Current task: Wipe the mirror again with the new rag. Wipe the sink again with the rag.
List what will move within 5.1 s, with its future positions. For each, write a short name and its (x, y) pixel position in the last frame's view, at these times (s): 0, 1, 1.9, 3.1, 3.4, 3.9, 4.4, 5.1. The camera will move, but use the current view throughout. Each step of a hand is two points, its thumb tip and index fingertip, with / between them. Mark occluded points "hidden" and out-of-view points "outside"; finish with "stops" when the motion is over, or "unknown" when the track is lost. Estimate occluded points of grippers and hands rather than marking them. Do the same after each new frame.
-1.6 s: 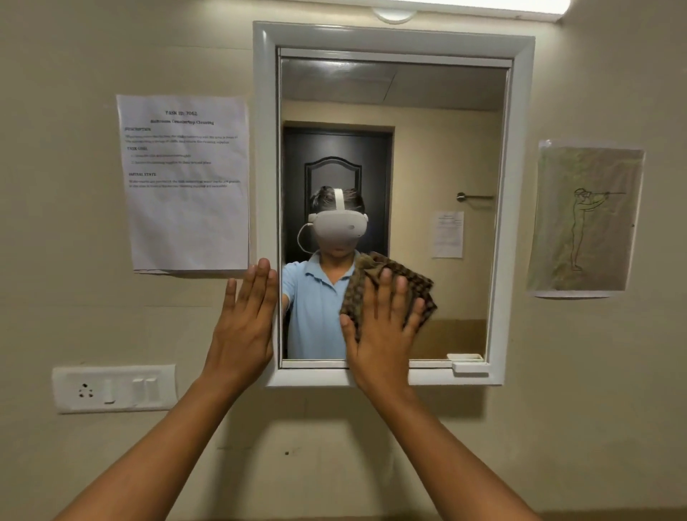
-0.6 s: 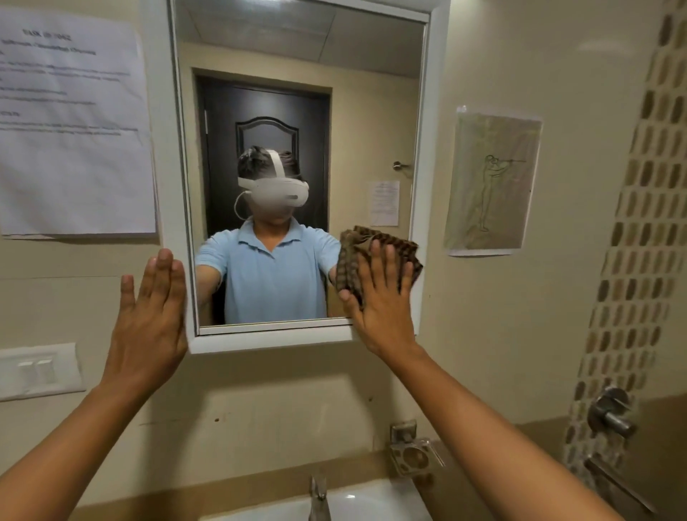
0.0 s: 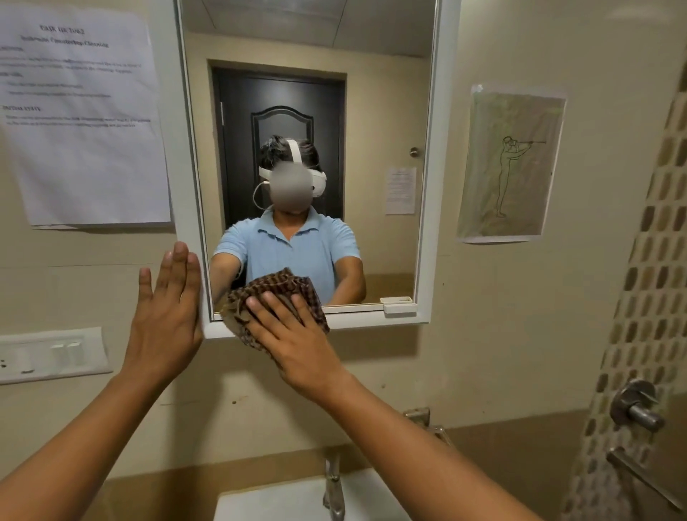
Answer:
brown checkered rag: (273, 305) outside (377, 484) (385, 488) (367, 497) (303, 518) (271, 514) (264, 505)
left hand: (193, 306)/(190, 255) outside/(251, 468) (315, 518)/(292, 485) outside/(273, 495) outside/(254, 501) outside/(233, 506) outside/(222, 515) outside
right hand: (278, 341)/(250, 311) (412, 500)/(386, 501) (367, 510)/(366, 474) (368, 518)/(368, 486) (348, 520)/(347, 492) outside/(295, 507) outside/(266, 496) (244, 520)/(259, 494)

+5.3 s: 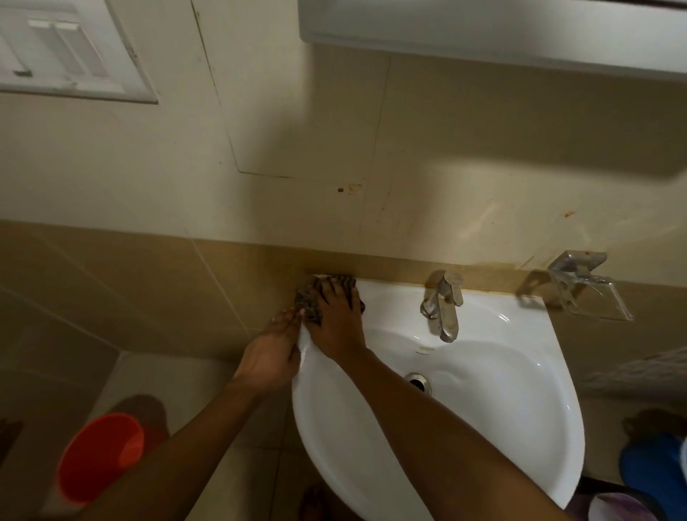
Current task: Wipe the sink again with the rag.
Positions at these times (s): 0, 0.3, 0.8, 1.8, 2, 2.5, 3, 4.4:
brown checkered rag: (327, 297) (307, 348) (316, 337) (431, 520) (444, 518) (383, 514) (517, 488) (504, 430)
left hand: (297, 340)/(299, 309) (266, 334)/(271, 325) (263, 345)/(270, 330) (340, 498)/(338, 486) (341, 495)/(341, 486) (339, 483)/(331, 490) (335, 468)/(324, 479) (324, 410)/(319, 354)
right hand: (306, 310)/(312, 287) (280, 373)/(283, 339) (282, 355)/(304, 315) outside/(437, 510) outside/(455, 512) outside/(391, 500) (492, 490)/(505, 484) (478, 449)/(473, 418)

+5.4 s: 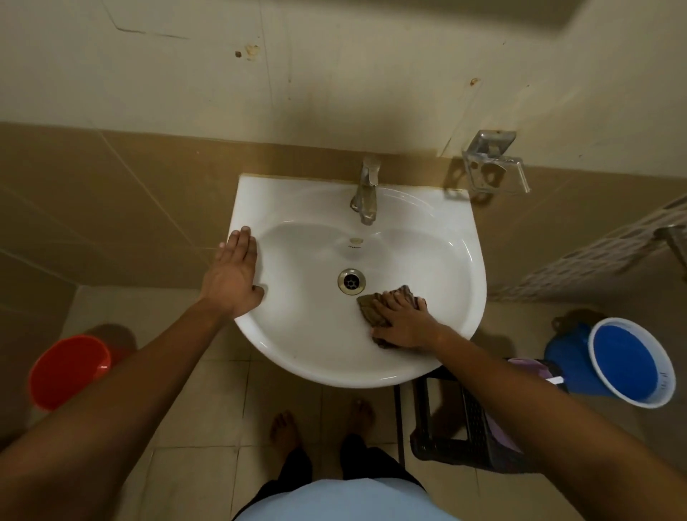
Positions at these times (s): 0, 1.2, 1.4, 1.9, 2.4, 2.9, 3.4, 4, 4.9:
brown checkered rag: (389, 310) (418, 289) (395, 263) (302, 243) (312, 276) (303, 329) (286, 353) (426, 386) (287, 371)
left hand: (259, 287)/(249, 238) (258, 287)/(249, 238) (258, 286)/(249, 237) (235, 268)/(247, 234) (232, 270)/(244, 233) (234, 272)/(244, 235) (237, 285)/(245, 248) (274, 348)/(283, 302) (234, 372)/(236, 324)
right hand: (371, 326)/(374, 297) (416, 282)/(418, 275) (399, 248)/(392, 244) (301, 228)/(309, 236) (315, 300)/(305, 273) (307, 339)/(301, 333) (294, 380)/(281, 343) (415, 378)/(418, 364) (295, 399)/(271, 371)

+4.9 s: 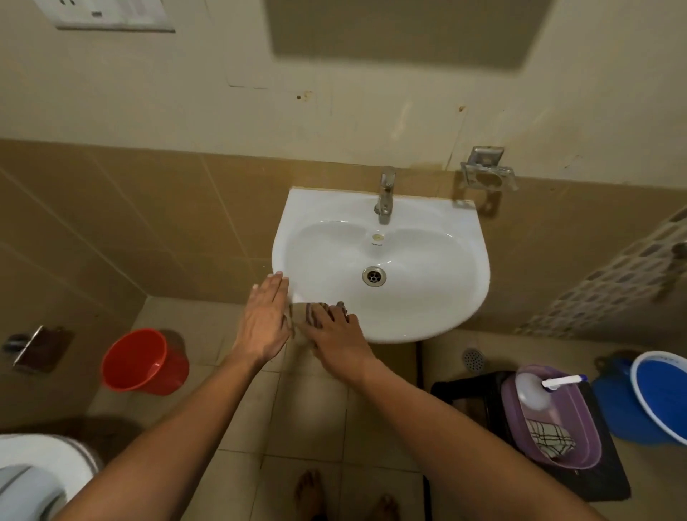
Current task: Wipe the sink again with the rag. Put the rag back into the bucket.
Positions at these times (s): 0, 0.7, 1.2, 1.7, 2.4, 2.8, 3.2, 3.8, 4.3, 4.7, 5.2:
brown checkered rag: (317, 319) (352, 370) (492, 359) (632, 401) outside (667, 415) (660, 411) (639, 410) (576, 436) (565, 441) (566, 446)
left hand: (277, 310)/(281, 274) (280, 305)/(291, 268) (382, 298)/(399, 270) (650, 395)/(667, 342) outside (641, 392)/(672, 388) (676, 407)/(678, 404) (646, 408)/(652, 411) (567, 423)/(572, 431) (557, 428)/(560, 431) (553, 442)/(577, 431)
right hand: (321, 342)/(304, 318) (340, 365)/(337, 351) (516, 338)/(482, 336) (648, 391)/(607, 370) outside (681, 428)/outside (669, 412)/(678, 416) (638, 416)/(648, 420) (573, 447)/(569, 451) (570, 455)/(574, 461) (574, 466)/(576, 466)

